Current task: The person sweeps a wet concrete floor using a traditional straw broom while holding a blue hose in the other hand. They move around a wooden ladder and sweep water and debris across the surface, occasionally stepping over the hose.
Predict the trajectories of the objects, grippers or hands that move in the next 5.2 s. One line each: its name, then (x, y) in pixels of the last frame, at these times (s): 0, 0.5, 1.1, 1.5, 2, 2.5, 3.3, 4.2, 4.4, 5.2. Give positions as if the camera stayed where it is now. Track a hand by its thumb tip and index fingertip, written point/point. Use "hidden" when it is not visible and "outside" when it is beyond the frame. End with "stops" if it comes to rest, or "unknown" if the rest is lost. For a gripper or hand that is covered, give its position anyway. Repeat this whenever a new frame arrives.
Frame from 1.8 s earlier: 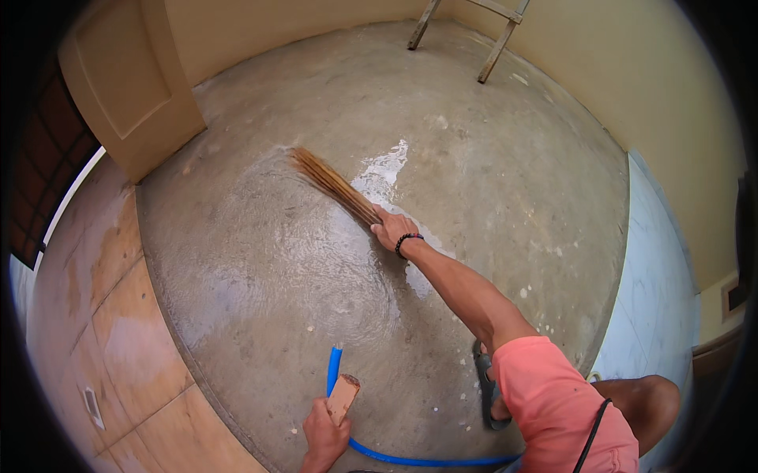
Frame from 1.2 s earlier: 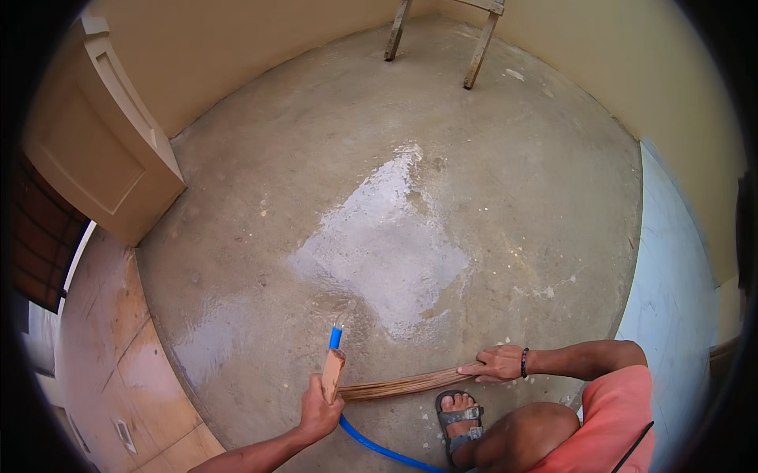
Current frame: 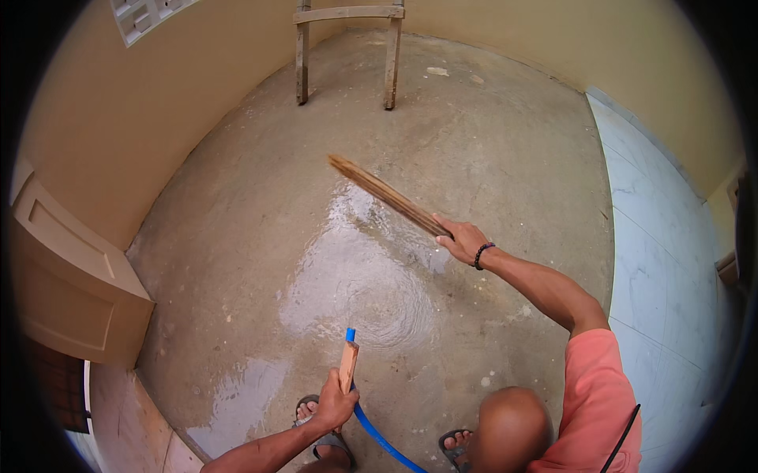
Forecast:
straw broom: (391, 197) (270, 314) (454, 244) (499, 300) (410, 195) (527, 253) (423, 170) (547, 201) (577, 227) (572, 207)
blue hose: (371, 430) (335, 418) (344, 398) (356, 384) (355, 375) (373, 363) (398, 291) (420, 303) (430, 299) (457, 269)
short wooden stick: (347, 370) (318, 382) (334, 336) (353, 300) (348, 291) (375, 270) (383, 192) (429, 226) (447, 233) (460, 215)
left hand: (352, 394)/(339, 385) (334, 393)/(316, 377) (339, 347)/(333, 330) (344, 316)/(346, 299) (344, 306)/(347, 288) (363, 288)/(364, 272) (384, 210)/(379, 197) (428, 244)/(427, 234) (441, 246)/(442, 234) (459, 230)/(456, 218)
right hand: (435, 241)/(431, 216) (318, 309)/(302, 294) (439, 298)/(463, 284) (465, 308)/(492, 311) (425, 249)/(434, 220) (524, 311)/(543, 290) (437, 209)/(443, 193) (550, 236)/(557, 229) (562, 251)/(571, 250) (552, 218)/(565, 218)

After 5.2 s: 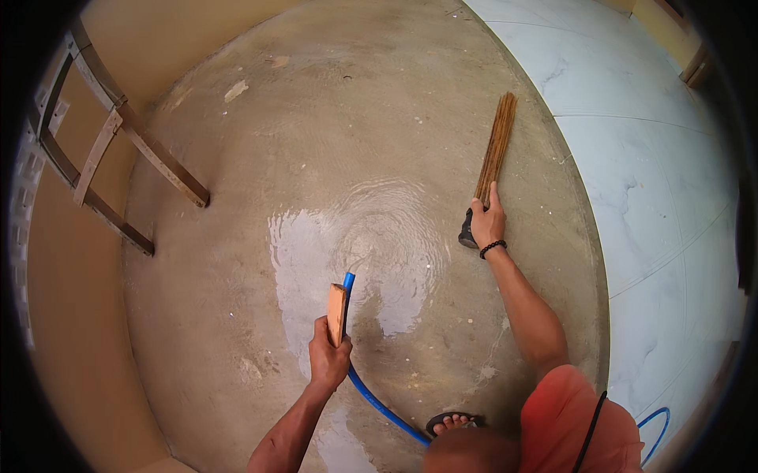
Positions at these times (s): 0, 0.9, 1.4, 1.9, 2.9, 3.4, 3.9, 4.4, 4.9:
straw broom: (493, 163) (315, 131) (379, 192) (245, 204) (192, 302) (187, 248) (262, 225) (246, 237) (215, 320)
blue hose: (367, 395) (330, 377) (334, 388) (314, 376) (277, 400) (281, 399) (293, 397) (296, 394) (288, 390)
short wooden stick: (336, 316) (303, 311) (291, 323) (251, 329) (240, 380) (243, 382) (253, 370) stops
left hand: (345, 339)/(334, 324) (314, 329)/(302, 314) (305, 333)/(293, 327) (266, 332)/(257, 332) (249, 375)/(242, 377) (251, 376)/(245, 378) (263, 367)/(255, 368) stops
right hand: (470, 202)/(490, 183) (326, 162)/(337, 137) (370, 231)/(395, 208) (289, 255)/(284, 220) (227, 301)/(212, 286) (219, 270)/(210, 250) (307, 203)/(283, 196) (289, 213)/(269, 204) (240, 280)/(225, 277)

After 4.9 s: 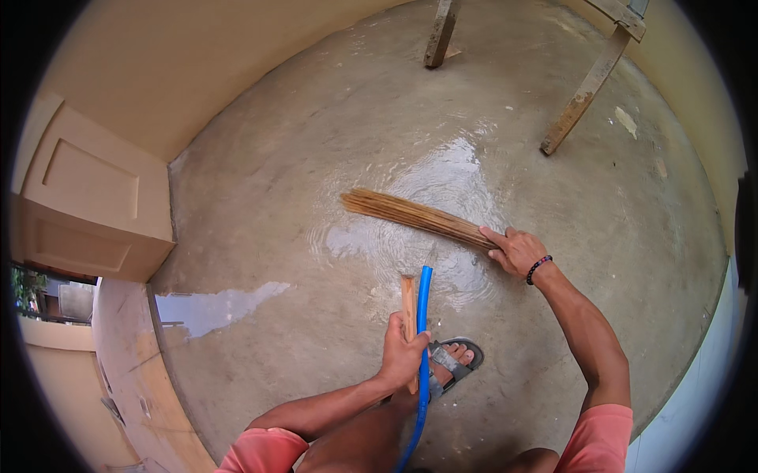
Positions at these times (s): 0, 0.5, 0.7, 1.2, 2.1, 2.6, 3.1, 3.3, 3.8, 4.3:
straw broom: (426, 219) (461, 198) (557, 174) (625, 245) (670, 354) (644, 364) (651, 326) (647, 239) (687, 301) (683, 217)
blue hose: (424, 381) (430, 371) (446, 369) (482, 365) (528, 317) (509, 239) (556, 288) (576, 289) (602, 272) (622, 282)
short wooden stick: (410, 319) (420, 307) (447, 302) (502, 305) (580, 238) (560, 194) (591, 220) (604, 222) (625, 211) (642, 233)
left hand: (426, 332)/(412, 320) (441, 320)/(428, 306) (460, 318)/(449, 305) (508, 321)/(502, 307) (573, 250)/(575, 241) (546, 215)/(551, 210) (586, 237)/(587, 227) (603, 237)/(602, 227) (623, 224)/(623, 215) (639, 248)/(640, 240)
right hand: (499, 250)/(492, 223) (525, 245)/(527, 216) (553, 235)/(564, 210) (629, 296)/(639, 275) (651, 403)/(663, 394) (618, 372)/(620, 383) (630, 324)/(633, 337) (630, 262)/(636, 264) (675, 295)/(678, 307) (669, 251)/(675, 243)

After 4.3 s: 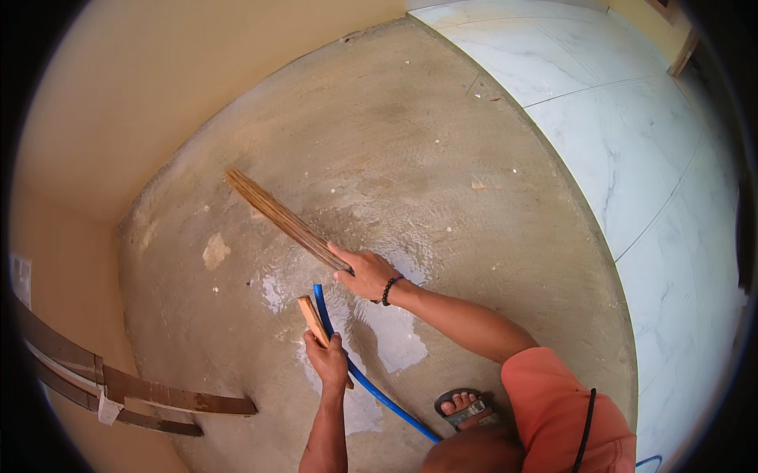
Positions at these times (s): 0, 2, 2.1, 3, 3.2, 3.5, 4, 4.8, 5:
straw broom: (298, 232) (345, 271) (334, 274) (371, 273) (504, 265) (497, 301) (448, 241) (356, 348) (381, 408)
blue hose: (367, 385) (378, 380) (378, 380) (370, 394) (374, 400) (384, 406) (376, 417) (375, 468) outside
short wooden stick: (317, 329) (324, 336) (324, 336) (313, 347) (319, 353) (337, 358) (315, 374) (309, 432) (309, 451)
left hand: (336, 335)/(326, 334) (344, 336)/(334, 333) (344, 337)/(334, 334) (332, 349)/(324, 344) (336, 357)/(329, 353) (352, 364)/(343, 361) (333, 376)/(324, 376) (321, 433)/(313, 436) (324, 457)/(312, 460)
right hand: (343, 275)/(337, 244) (383, 314)/(377, 283) (383, 316)/(376, 283) (422, 343)/(419, 307) (503, 352)/(520, 322) (484, 372)/(500, 344) (456, 307)/(467, 275) (432, 333)/(402, 319) (423, 351)/(397, 358)

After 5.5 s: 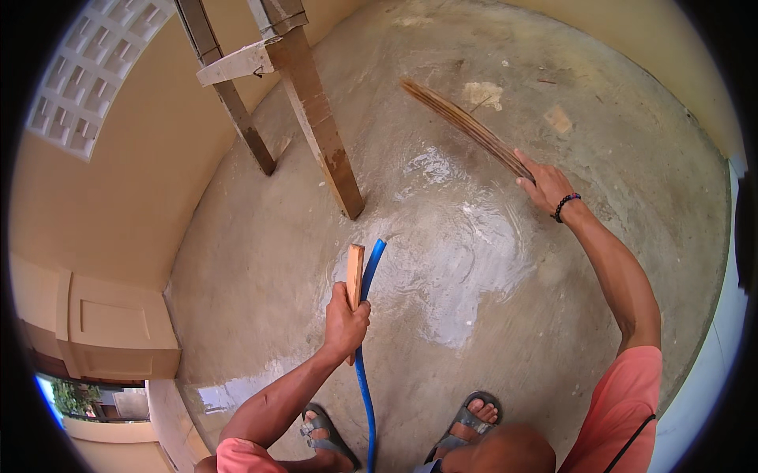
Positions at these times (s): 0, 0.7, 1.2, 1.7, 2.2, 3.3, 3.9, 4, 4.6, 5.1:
straw broom: (476, 132) (484, 149) (401, 163) (472, 202) (527, 92) (651, 241) (568, 109) (597, 133) (661, 356) (659, 331)
blue hose: (361, 376) (403, 343) (414, 306) (412, 281) (448, 256) (473, 233) (497, 234) (494, 238) (539, 261) (599, 293)
short wooden stick: (354, 289) (401, 265) (431, 258) (420, 223) (460, 187) (511, 164) (525, 167) (537, 179) (591, 223) (639, 244)
left hand: (364, 302)/(353, 297) (415, 289)/(406, 272) (430, 274)/(426, 264) (432, 239)/(425, 233) (472, 202)/(464, 195) (511, 179)/(506, 174) (530, 184)/(527, 177) (536, 194)/(534, 186) (585, 234)/(584, 227) (636, 260)/(635, 253)
right hand: (523, 183)/(518, 153) (516, 195)/(515, 167) (455, 172)/(442, 156) (544, 220)/(528, 195) (559, 145)/(565, 122) (618, 255)/(635, 266) (576, 163)/(592, 147) (603, 191)/(620, 175) (616, 400)/(633, 405) (623, 345)/(633, 355)

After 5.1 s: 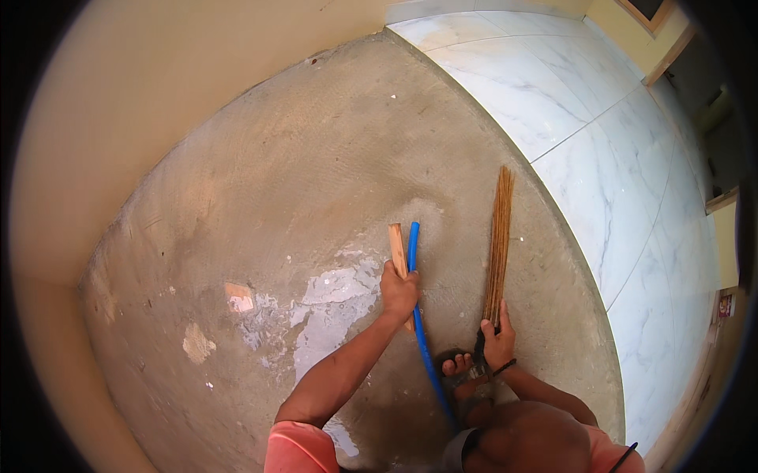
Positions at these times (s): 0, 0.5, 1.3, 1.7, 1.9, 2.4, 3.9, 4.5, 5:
straw broom: (497, 260) (509, 232) (308, 270) (344, 247) (468, 218) (498, 199) (446, 165) (432, 153) (310, 153)
blue hose: (422, 343) (418, 335) (360, 378) (371, 381) (416, 350) (433, 312) (344, 342) (340, 357) (324, 351)
short wooden stick: (399, 261) (394, 254) (291, 341) (323, 326) (386, 277) (412, 217) (284, 272) (276, 293) (268, 312)
left hand: (413, 275)/(405, 272) (409, 264)/(401, 262) (308, 335)/(301, 337) (341, 327)/(333, 327) (403, 284)/(395, 281) (426, 230)/(419, 227) (301, 279)/(291, 276) (298, 297)/(286, 292) (286, 309)/(277, 306)
right hand: (486, 322)/(503, 301) (501, 296)/(513, 272) (356, 314)/(347, 284) (399, 309)/(392, 276) (490, 288)/(495, 260) (515, 257)/(522, 231) (448, 211)/(457, 186) (431, 191)/(439, 169) (347, 188)/(343, 164)

